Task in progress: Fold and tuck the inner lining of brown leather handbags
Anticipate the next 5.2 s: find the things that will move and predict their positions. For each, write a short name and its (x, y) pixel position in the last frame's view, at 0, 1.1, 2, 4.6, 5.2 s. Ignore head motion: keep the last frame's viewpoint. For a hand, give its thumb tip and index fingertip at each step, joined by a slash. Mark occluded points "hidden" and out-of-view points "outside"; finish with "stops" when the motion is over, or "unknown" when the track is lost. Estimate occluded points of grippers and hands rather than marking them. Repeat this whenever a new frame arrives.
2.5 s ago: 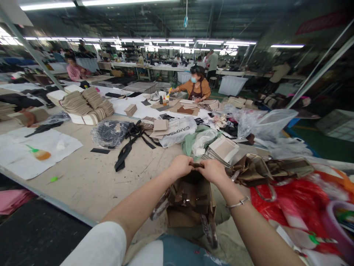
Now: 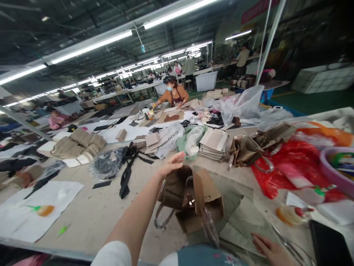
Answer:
brown leather handbag: (187, 192) (191, 192) (218, 191) (257, 229) (191, 201)
left hand: (183, 165)/(184, 153) (178, 233)/(184, 220) (217, 221)/(217, 214) outside (182, 217)/(181, 222)
right hand: (255, 239)/(251, 238) (216, 212)/(214, 219) (230, 234)/(217, 224) (286, 208)/(282, 216) (187, 172)/(194, 171)

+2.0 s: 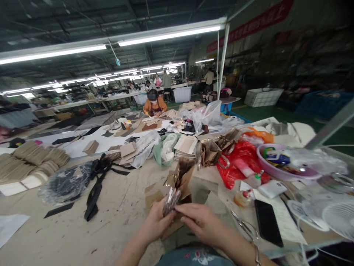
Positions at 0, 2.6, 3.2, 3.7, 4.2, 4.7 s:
brown leather handbag: (178, 185) (202, 207) (159, 201) (157, 196) stops
left hand: (176, 210)/(178, 205) (176, 254)/(191, 232) (148, 217)/(148, 223) (157, 174)/(160, 170) (159, 174)/(162, 172) (159, 174)/(161, 174)
right hand: (184, 217)/(176, 213) (223, 188)/(223, 195) (156, 174)/(164, 173) (159, 172)/(158, 171) (163, 170)/(162, 173) (162, 172)/(160, 171)

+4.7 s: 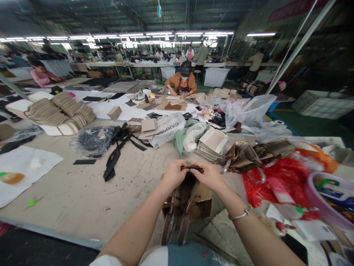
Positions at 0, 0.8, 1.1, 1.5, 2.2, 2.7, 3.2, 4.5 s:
left hand: (186, 169)/(188, 170) (188, 167)/(190, 167) (187, 170)/(190, 168) (189, 169)/(192, 167) (189, 171)/(193, 168) (190, 171)/(192, 166) (189, 171)/(192, 167) (196, 166)/(193, 168)
right hand: (192, 170)/(188, 167) (193, 168)/(190, 167) (196, 168)/(193, 166) (199, 170)/(195, 169) (199, 171)/(197, 172) (199, 170)/(196, 169) (199, 172)/(194, 171) (198, 171)/(197, 174)

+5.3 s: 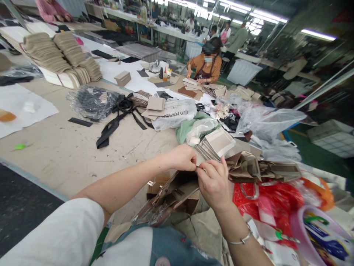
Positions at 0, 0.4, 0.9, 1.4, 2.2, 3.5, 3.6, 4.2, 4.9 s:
brown leather handbag: (176, 194) (177, 195) (179, 192) (181, 192) (182, 192) (182, 190) (182, 190) (181, 188) (182, 187)
left hand: (193, 166)/(193, 168) (197, 166)/(194, 168) (198, 164)/(198, 166) (195, 167)/(198, 168) (195, 166)/(195, 167) (194, 164)/(198, 155) (193, 164)/(199, 157) (196, 166)/(197, 151) (192, 164)/(196, 164)
right hand: (199, 172)/(195, 172) (200, 169)/(197, 171) (202, 170)/(199, 171) (204, 169)/(201, 171) (203, 168)/(202, 159) (203, 167)/(199, 168) (203, 166)/(199, 167) (202, 165)/(198, 167) (202, 165)/(198, 163)

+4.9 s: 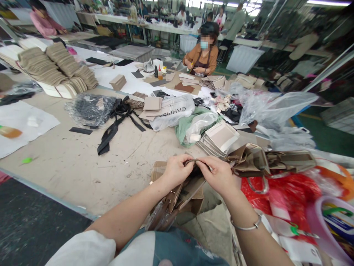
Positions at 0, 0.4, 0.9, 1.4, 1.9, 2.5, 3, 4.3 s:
brown leather handbag: (180, 189) (180, 191) (178, 202) (178, 198) (176, 194) (189, 187) (203, 192) (214, 216)
left hand: (190, 163)/(195, 163) (191, 163)/(195, 163) (194, 180)/(199, 158) (160, 194)/(163, 184) (159, 227)/(166, 224) (188, 243)/(194, 222) outside/(205, 234) outside/(203, 254)
right hand: (200, 164)/(196, 162) (198, 163)/(200, 168) (202, 177)/(200, 166) (200, 177)/(200, 166) (189, 166)/(189, 163) (203, 153)/(199, 149) (246, 167)/(229, 159) (257, 197)/(247, 167)

